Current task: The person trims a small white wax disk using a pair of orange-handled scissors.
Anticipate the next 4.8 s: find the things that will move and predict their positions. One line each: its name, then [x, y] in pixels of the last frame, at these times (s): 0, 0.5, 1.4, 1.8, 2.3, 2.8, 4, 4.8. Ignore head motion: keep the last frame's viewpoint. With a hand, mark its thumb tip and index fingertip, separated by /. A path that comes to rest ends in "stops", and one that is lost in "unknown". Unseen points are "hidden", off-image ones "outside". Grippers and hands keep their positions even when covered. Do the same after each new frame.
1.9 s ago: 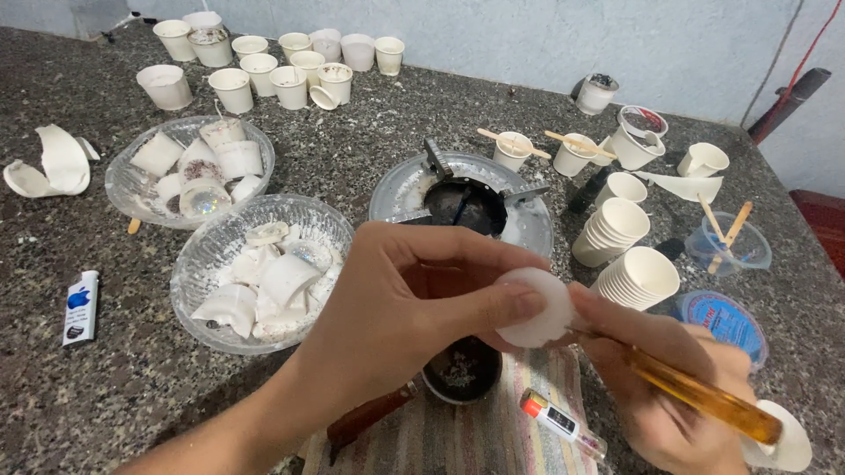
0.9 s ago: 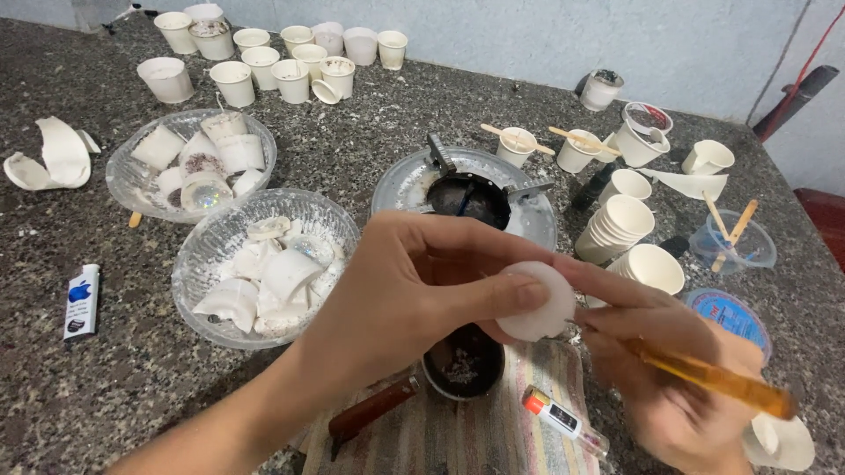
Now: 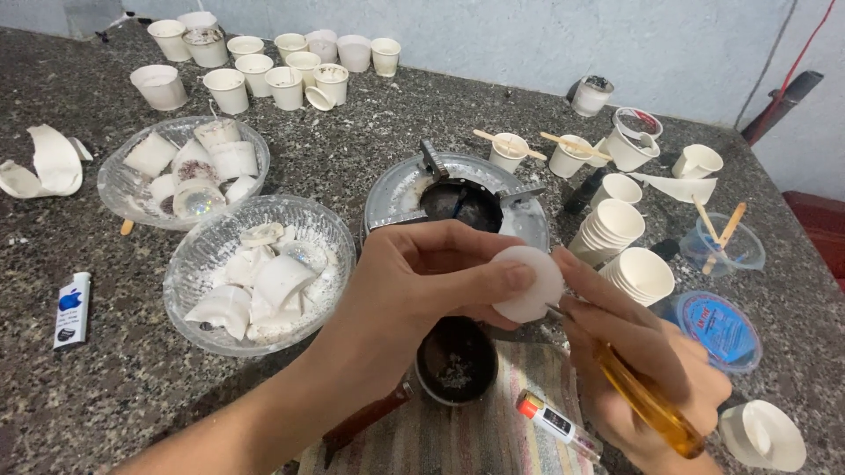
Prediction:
small white wax disk: [527, 284] [537, 294] [514, 260] [512, 260] [491, 274] [471, 286] [468, 310] [462, 314]
orange-handled scissors: [618, 369] [649, 374] [595, 303] [592, 304] [559, 284] [557, 287] [541, 289] [532, 301]
left hand: [523, 272]/[524, 257] [531, 281]/[532, 264] [509, 250]/[512, 245] [508, 247]/[513, 244] [492, 276]/[495, 248] [481, 295]/[475, 269] [463, 303]/[473, 295] [459, 305]/[464, 298]
right hand: [572, 326]/[571, 314] [585, 331]/[587, 328] [558, 293]/[550, 285] [555, 294]/[548, 283] [533, 294]/[520, 283] [526, 284]/[508, 294] [506, 299]/[484, 297] [503, 308]/[483, 308]

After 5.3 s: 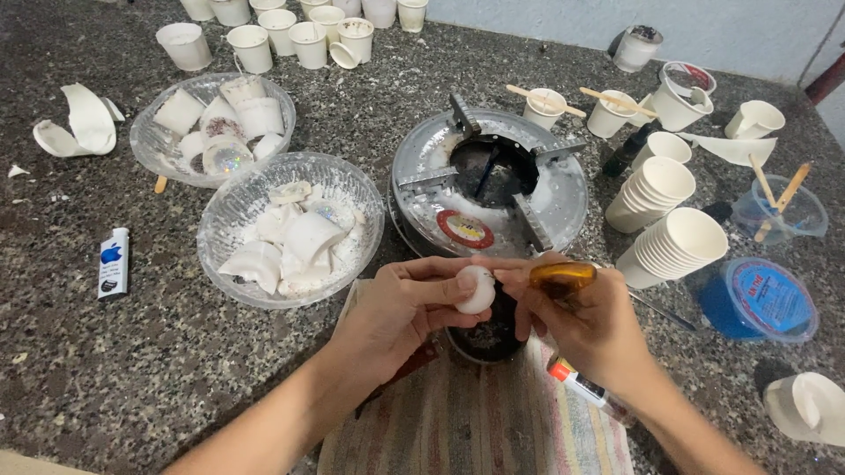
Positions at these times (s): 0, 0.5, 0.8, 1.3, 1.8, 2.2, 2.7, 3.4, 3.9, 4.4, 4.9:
orange-handled scissors: [552, 280] [547, 282] [546, 280] [543, 284] [538, 286] [527, 296] [538, 287] [554, 277] [551, 278] stops
right hand: [515, 283]/[489, 283] [511, 288]/[495, 287] [514, 280]/[490, 283] [508, 287]/[485, 281] [511, 289]/[486, 282] [510, 303]/[495, 291] [506, 291]/[492, 282] [514, 285]/[501, 282] [512, 289]/[505, 287] [509, 286]/[502, 286] [505, 292]/[494, 286]

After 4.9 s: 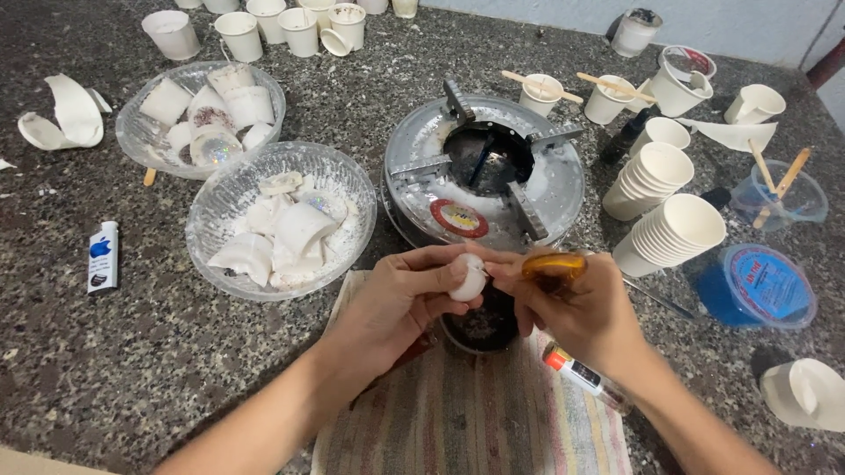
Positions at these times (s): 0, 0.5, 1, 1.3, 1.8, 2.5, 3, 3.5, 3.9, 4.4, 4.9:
orange-handled scissors: [544, 270] [554, 268] [541, 280] [546, 277] [558, 255] [566, 260] [568, 262] [569, 264] [566, 268] [564, 262] [559, 265]
left hand: [466, 270]/[477, 256] [475, 267]/[482, 265] [482, 277]/[491, 265] [485, 277]/[497, 269] [473, 267]/[494, 250] [468, 267]/[489, 266] [466, 268]/[487, 264] [467, 267]/[487, 262] [465, 263]/[486, 257] stops
right hand: [503, 285]/[491, 279] [515, 278]/[522, 308] [522, 298]/[489, 260] [522, 289]/[494, 270] [518, 276]/[510, 268] [511, 272]/[504, 264] [514, 276]/[508, 269] [514, 278]/[508, 270] [511, 284]/[506, 278] [513, 272]/[506, 272] [507, 274]/[502, 275]

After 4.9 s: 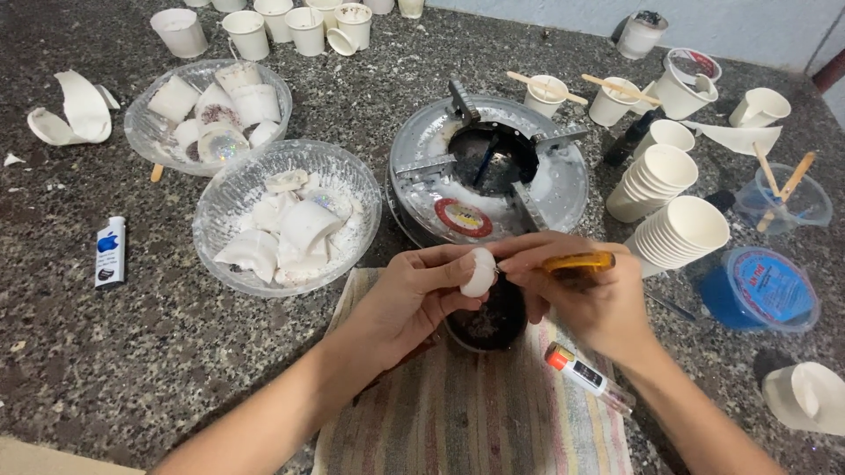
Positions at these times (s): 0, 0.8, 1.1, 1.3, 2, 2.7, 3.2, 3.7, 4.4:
orange-handled scissors: [564, 265] [558, 269] [549, 267] [547, 262] [547, 263] [550, 262] [536, 277] [542, 271] [564, 265]
left hand: [471, 260]/[485, 252] [472, 257]/[483, 248] [471, 253]/[481, 247] [472, 256]/[478, 247] [477, 258]/[479, 248] [489, 259]/[480, 239] [486, 258]/[478, 237] [488, 260]/[479, 239] [489, 272]/[484, 237]
right hand: [512, 274]/[506, 274] [514, 269]/[506, 269] [508, 266]/[503, 265] [509, 267]/[499, 271] [516, 270]/[500, 274] [529, 271]/[509, 278] [522, 281]/[501, 282] [529, 274]/[503, 274] [537, 281]/[525, 271]

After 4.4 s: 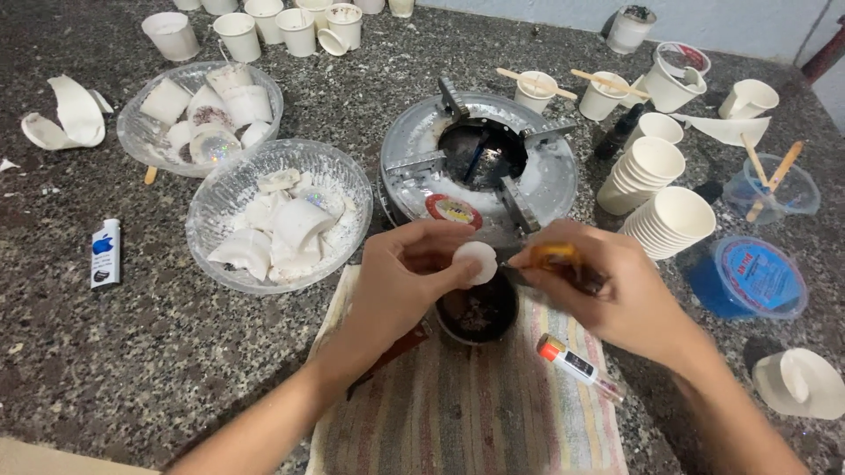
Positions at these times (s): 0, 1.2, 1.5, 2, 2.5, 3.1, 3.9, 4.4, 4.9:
small white wax disk: [475, 261] [487, 268] [482, 274] [478, 274] [474, 273] [475, 270] [472, 276] [471, 279] [474, 269]
orange-handled scissors: [554, 260] [556, 239] [556, 250] [552, 270] [542, 283] [546, 273] [542, 258] [535, 273] [555, 256]
left hand: [481, 268]/[476, 234] [484, 271]/[487, 246] [481, 269]/[481, 252] [473, 270]/[436, 247] [476, 268]/[415, 254] [472, 265]/[414, 255] [474, 271]/[411, 259] [476, 273]/[409, 264] [469, 263]/[416, 272]
right hand: [528, 276]/[516, 266] [521, 256]/[515, 255] [520, 263]/[510, 267] [517, 281]/[509, 268] [510, 287]/[506, 271] [514, 281]/[508, 268] [511, 277]/[496, 268] [513, 287]/[510, 286] [515, 269]/[509, 267]

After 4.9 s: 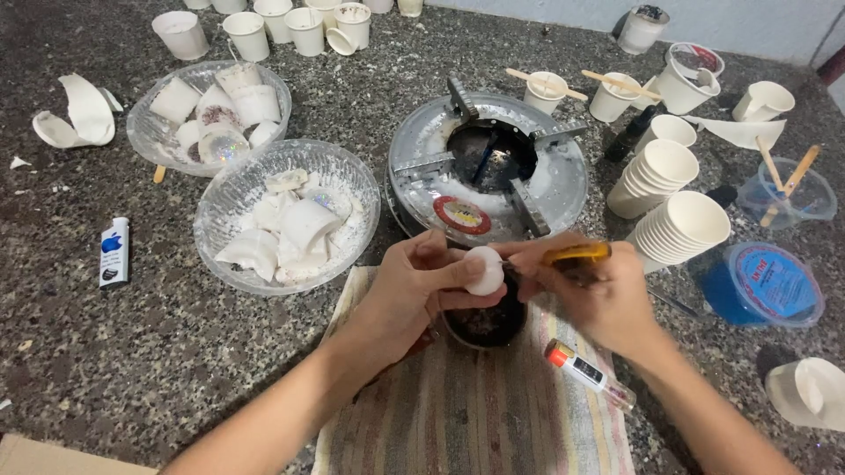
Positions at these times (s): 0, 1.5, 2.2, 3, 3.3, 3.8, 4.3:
left hand: [479, 265]/[425, 273] [502, 285]/[445, 267] [496, 284]/[425, 264] [499, 280]/[439, 274] [500, 279]/[449, 278] [490, 274]/[426, 285] [490, 272]/[426, 284]

